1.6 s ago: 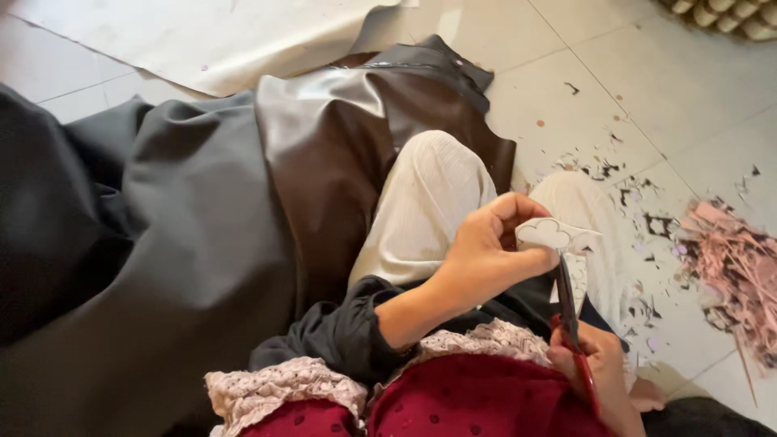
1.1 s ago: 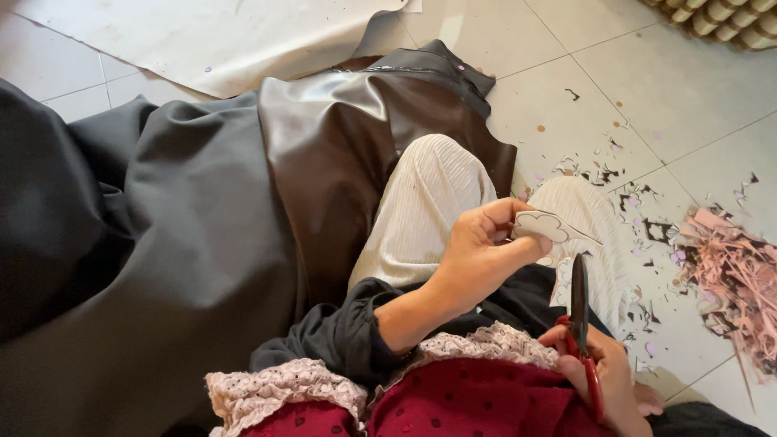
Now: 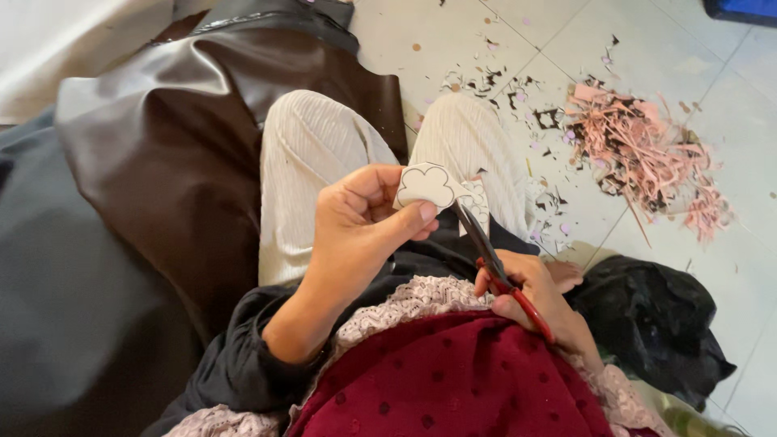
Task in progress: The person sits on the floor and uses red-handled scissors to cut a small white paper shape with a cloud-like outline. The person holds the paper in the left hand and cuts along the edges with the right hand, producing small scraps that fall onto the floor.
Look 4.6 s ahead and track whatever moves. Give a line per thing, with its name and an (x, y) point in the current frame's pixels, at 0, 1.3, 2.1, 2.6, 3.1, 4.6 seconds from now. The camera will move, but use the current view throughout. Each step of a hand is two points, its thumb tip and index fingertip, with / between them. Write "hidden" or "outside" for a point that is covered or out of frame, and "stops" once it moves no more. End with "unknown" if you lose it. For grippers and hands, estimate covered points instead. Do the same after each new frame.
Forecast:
red-handled scissors: (495, 269) (526, 376) (508, 304) (492, 319) (492, 325) (488, 331)
white paper with cloud-like outline: (426, 188) (459, 322) (434, 256) (453, 288) (457, 298) (448, 305)
left hand: (425, 204)/(424, 181) (461, 347)/(460, 308) (439, 275)/(430, 250) (463, 301)/(455, 275) (467, 303)/(462, 295) (460, 310)/(449, 308)
right hand: (497, 304)/(485, 285) (518, 432)/(536, 390) (508, 352)/(475, 267) (492, 376)/(459, 313) (509, 385)/(448, 315) (506, 386)/(489, 353)

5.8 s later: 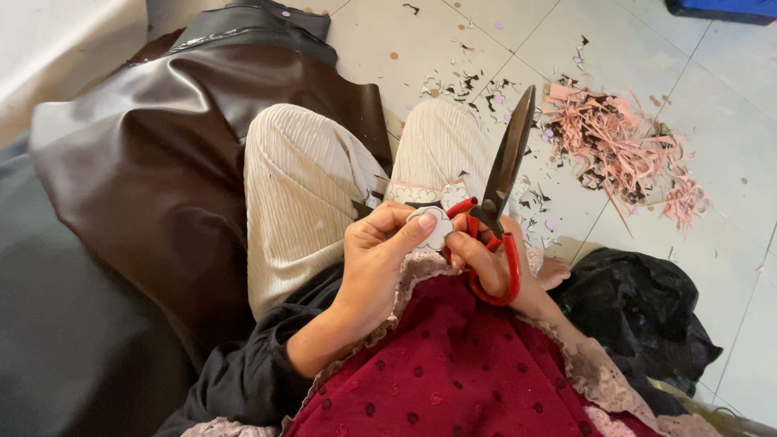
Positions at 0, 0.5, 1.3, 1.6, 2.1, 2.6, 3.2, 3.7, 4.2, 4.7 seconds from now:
red-handled scissors: (490, 211) (541, 193) (509, 245) (473, 263) (475, 278) (484, 287) (493, 268) (464, 274) (459, 279) (457, 276)
white paper with cloud-like outline: (431, 226) (346, 185) (356, 185) (372, 198) (383, 212) (384, 227) (392, 233) (424, 249) (422, 257) (419, 252)
left hand: (424, 219)/(430, 227) (358, 180)/(350, 178) (370, 193)/(375, 171) (391, 211)/(387, 177) (399, 227)/(391, 185) (400, 243)/(396, 201) (398, 232)/(396, 218) (426, 251)/(411, 233) (428, 254)/(409, 242) (429, 251)/(410, 239)
right hand: (459, 237)/(458, 237) (498, 204)/(487, 202) (497, 288)/(488, 227) (458, 308)/(468, 272) (463, 315)/(472, 292) (467, 325)/(491, 301) (502, 308)/(463, 268) (477, 323)/(432, 286) (486, 327)/(429, 304) (477, 318)/(432, 295)

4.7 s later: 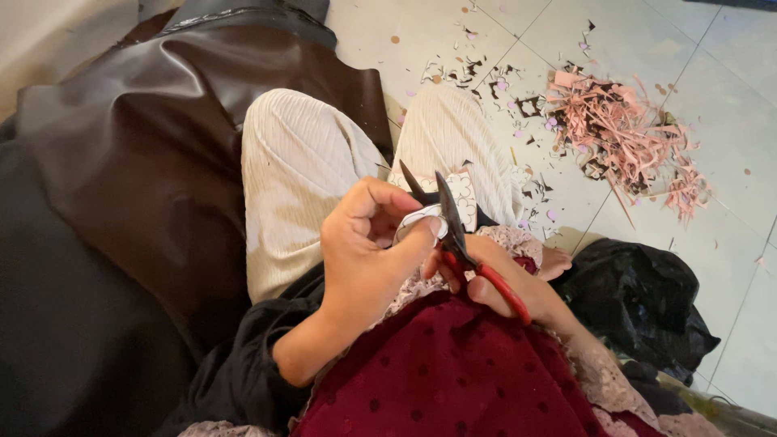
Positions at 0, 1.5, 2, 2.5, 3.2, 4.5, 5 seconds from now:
red-handled scissors: (459, 249) (463, 254) (470, 262) (474, 261) (475, 261) (473, 262) (469, 269)
white paper with cloud-like outline: (422, 223) (432, 234) (442, 241) (437, 246) (425, 240) (424, 224) (397, 216)
left hand: (432, 222)/(414, 210) (438, 232)/(418, 216) (445, 239)/(427, 224) (443, 248)/(423, 225) (434, 241)/(406, 220) (434, 236)/(417, 203) (410, 224)/(397, 202)
right hand: (479, 287)/(433, 270) (489, 301)/(446, 285) (507, 308)/(436, 259) (520, 315)/(469, 286) (523, 314)/(474, 286) (511, 318)/(477, 283) (496, 322)/(468, 286)

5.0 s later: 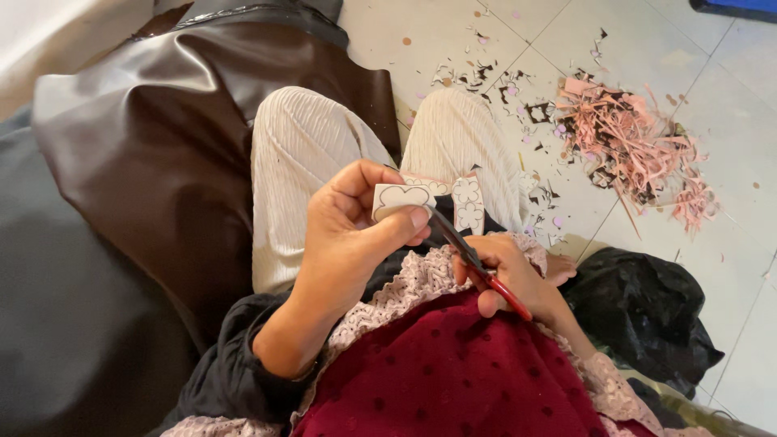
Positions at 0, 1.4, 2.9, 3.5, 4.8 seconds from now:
red-handled scissors: (471, 260) (486, 263) (466, 227) (471, 235) (477, 239)
white paper with cloud-like outline: (403, 203) (405, 209) (434, 192) (447, 206) (452, 216)
left hand: (415, 211)/(403, 189) (422, 222)/(418, 212) (439, 189)/(434, 177) (456, 205)/(434, 191) (459, 217)/(438, 200)
right hand: (495, 309)/(470, 278) (507, 314)/(504, 280) (487, 264)/(437, 241) (498, 272)/(437, 234) (509, 278)/(474, 261)

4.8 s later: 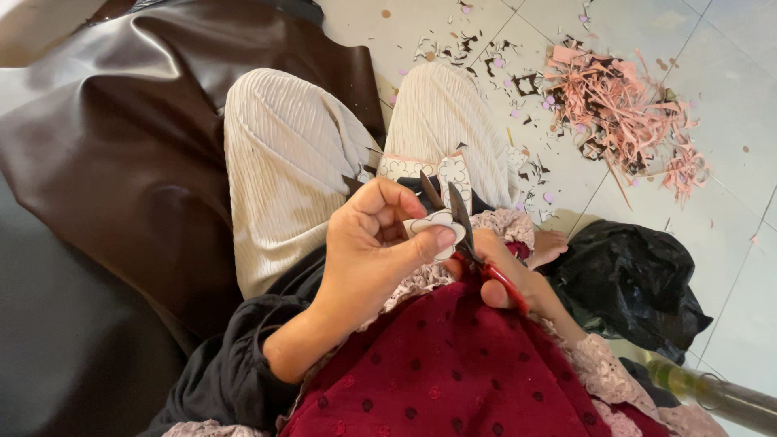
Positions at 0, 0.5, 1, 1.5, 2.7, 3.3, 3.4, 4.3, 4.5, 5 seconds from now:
red-handled scissors: (466, 248) (462, 244) (461, 243) (461, 242) (488, 221) (470, 258) (470, 258) (462, 255) (459, 255) (468, 256)
white paper with cloud-like outline: (435, 232) (425, 224) (414, 219) (412, 215) (393, 190) (386, 200) (387, 202) (392, 199) stops
left hand: (443, 233)/(418, 214) (428, 217)/(406, 194) (422, 222)/(394, 176) (418, 221)/(397, 167) (403, 197)/(394, 174) (402, 212)/(396, 179) stops
right hand: (502, 297)/(465, 269) (496, 292)/(467, 266) (496, 293)/(458, 263) (501, 288)/(471, 262) (492, 274)/(454, 230) (466, 304)/(464, 270) (466, 305)/(466, 273) (479, 302)/(467, 284) (479, 302)/(466, 287) (489, 301)/(481, 285)

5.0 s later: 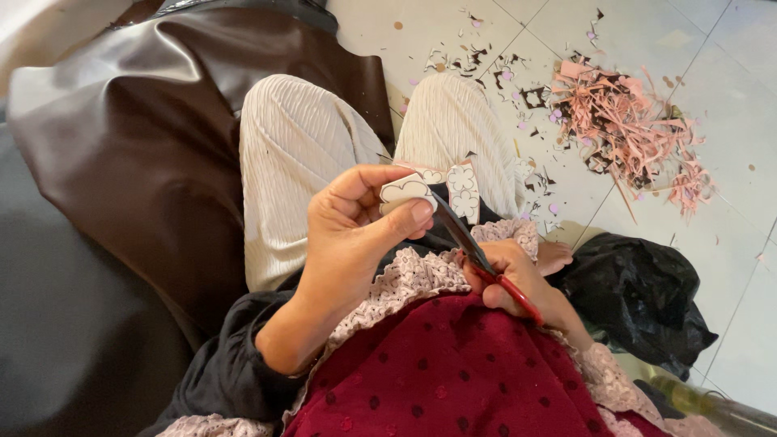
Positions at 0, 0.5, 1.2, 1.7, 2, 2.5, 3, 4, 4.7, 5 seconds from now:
red-handled scissors: (477, 256) (502, 256) (489, 253) (484, 259) (483, 257) (483, 254) (480, 252) (486, 258) (482, 266) (483, 266)
white paper with cloud-like outline: (407, 194) (403, 206) (411, 196) (417, 202) (413, 201) (441, 219) (447, 231) (396, 187) (401, 196) (401, 198)
left hand: (418, 207)/(413, 176) (420, 219)/(420, 189) (415, 204)/(420, 182) (421, 208)/(422, 179) (418, 208)/(417, 182) (443, 222)/(427, 198) (451, 233)/(420, 211) (395, 196)/(379, 140) (401, 209)/(382, 138) (400, 209)/(381, 138)
right hand: (498, 301)/(489, 287) (513, 308)/(529, 275) (513, 299)/(490, 284) (504, 301)/(489, 288) (501, 303)/(472, 282) (507, 299)/(456, 268) (509, 297)/(449, 268) (478, 305)/(480, 276) (477, 316)/(474, 281) (476, 314)/(483, 284)

